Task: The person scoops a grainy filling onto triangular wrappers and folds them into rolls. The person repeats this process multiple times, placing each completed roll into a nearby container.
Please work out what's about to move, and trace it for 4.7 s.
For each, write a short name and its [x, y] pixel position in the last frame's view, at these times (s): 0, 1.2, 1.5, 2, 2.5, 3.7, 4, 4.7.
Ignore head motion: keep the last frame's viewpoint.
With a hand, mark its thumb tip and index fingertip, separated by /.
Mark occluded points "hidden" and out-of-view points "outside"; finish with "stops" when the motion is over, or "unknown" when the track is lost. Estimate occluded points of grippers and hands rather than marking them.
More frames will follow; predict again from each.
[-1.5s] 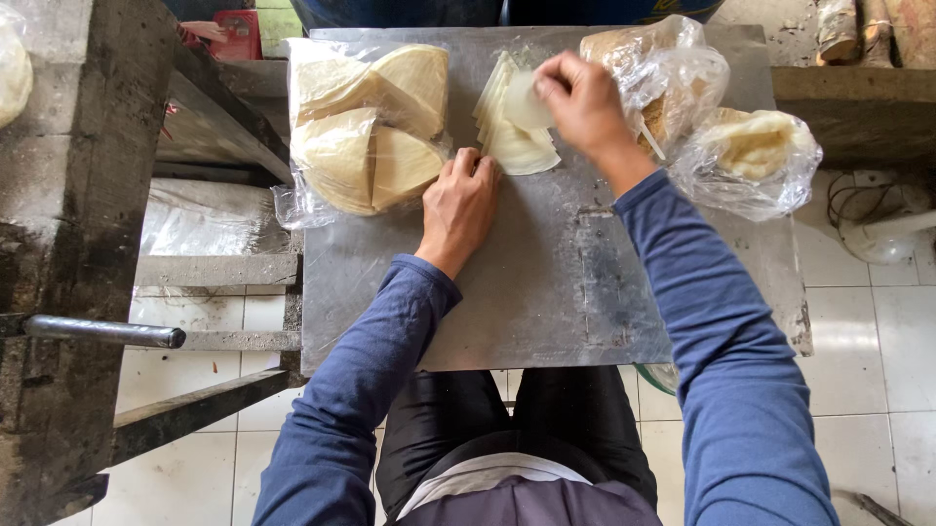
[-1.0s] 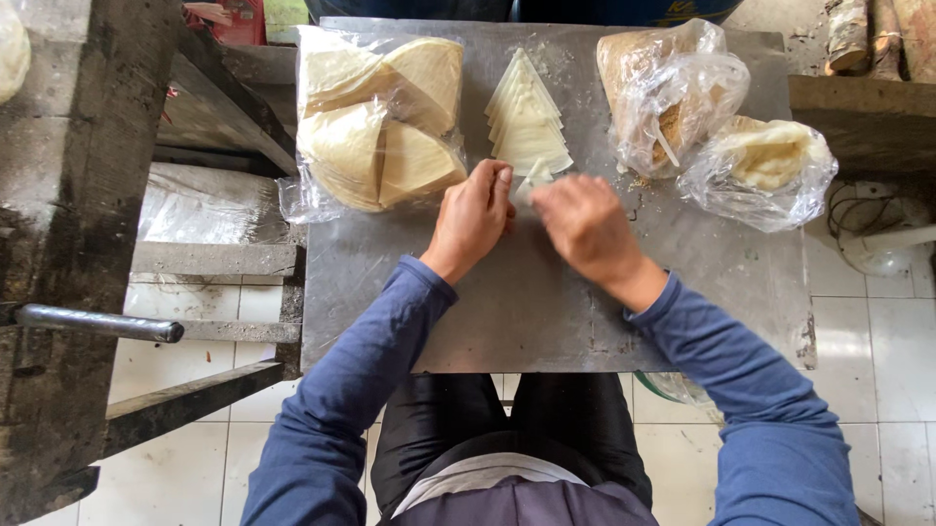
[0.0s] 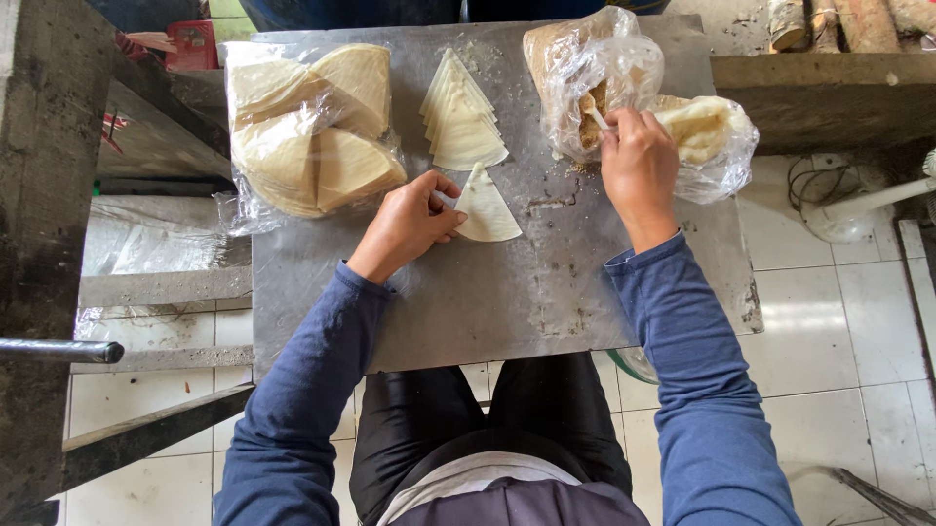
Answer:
small white plastic spoon: [597, 117] [631, 116] [575, 153] [493, 208] [485, 214] [575, 135] stops
right hand: [602, 133]/[610, 122] [648, 124]/[644, 117] [599, 161]/[592, 156] [518, 212]/[513, 206] [524, 219]/[509, 211] [523, 240]/[512, 223] [512, 225]/[502, 218] [486, 229]/[481, 210]

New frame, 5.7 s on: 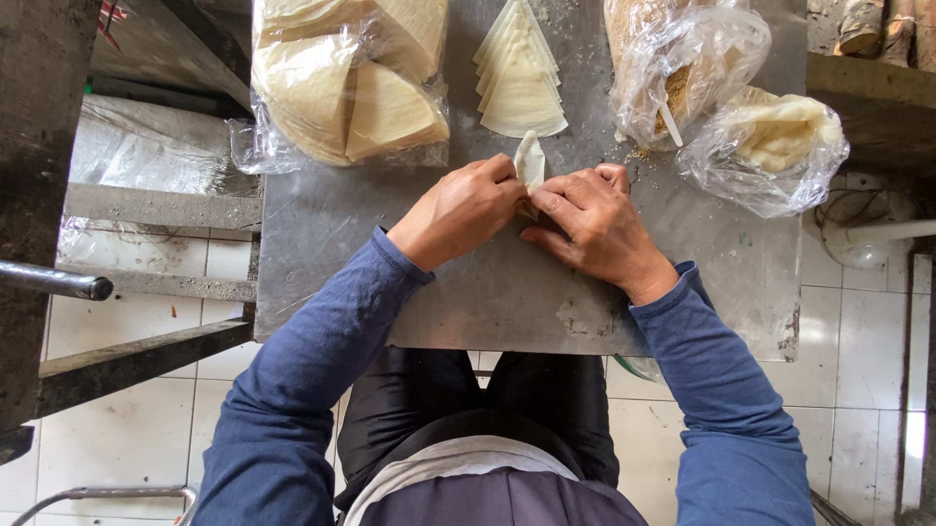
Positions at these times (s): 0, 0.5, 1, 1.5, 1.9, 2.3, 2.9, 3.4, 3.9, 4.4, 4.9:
left hand: [514, 209]/[517, 199] [519, 205]/[521, 190] [517, 210]/[516, 204] [513, 202]/[511, 187] [515, 215]/[513, 205] [514, 215]/[512, 198] [517, 195]/[507, 184] [518, 190]/[508, 182] [517, 192]/[510, 184] [517, 177]/[509, 170] [521, 181]/[517, 171]
right hand: [530, 235]/[534, 202] [532, 224]/[535, 195] [543, 209]/[538, 195] [537, 227]/[537, 209] [536, 217]/[533, 208] [533, 217]/[532, 205] [533, 200]/[535, 191] [542, 195]/[543, 183] [535, 196]/[542, 189] [515, 210]/[530, 150] [536, 184]/[537, 164]

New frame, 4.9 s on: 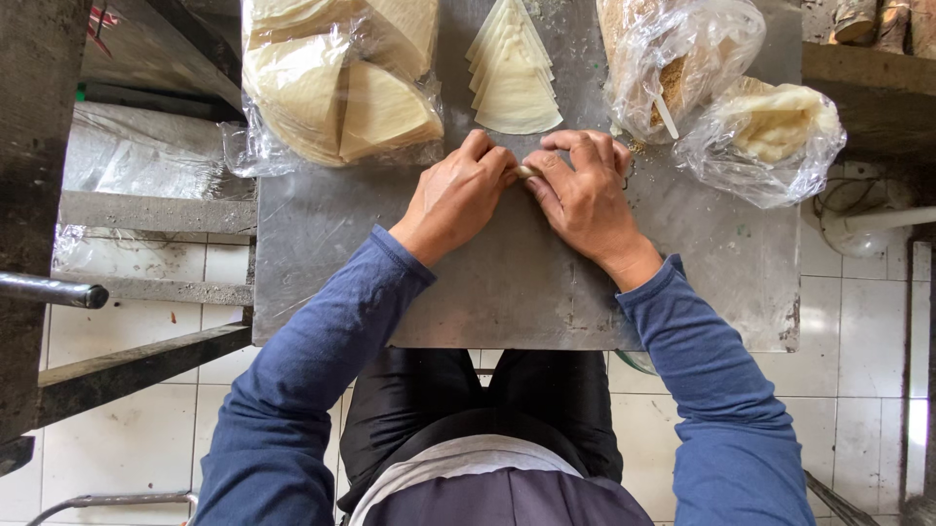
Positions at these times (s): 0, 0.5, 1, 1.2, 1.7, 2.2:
triangular pastry wrapper: [524, 172] [857, 288] [657, 365] hidden hidden hidden
left hand: [513, 177]/[508, 167] [498, 148]/[491, 143] [493, 149]/[486, 144] [491, 145]/[487, 140] [467, 124]/[472, 109] [465, 121]/[469, 109]
right hand: [528, 180]/[528, 159] [851, 286]/[865, 289] [658, 356]/[662, 357] [724, 340]/[720, 342] [889, 360]/[892, 362] [520, 144]/[514, 127]

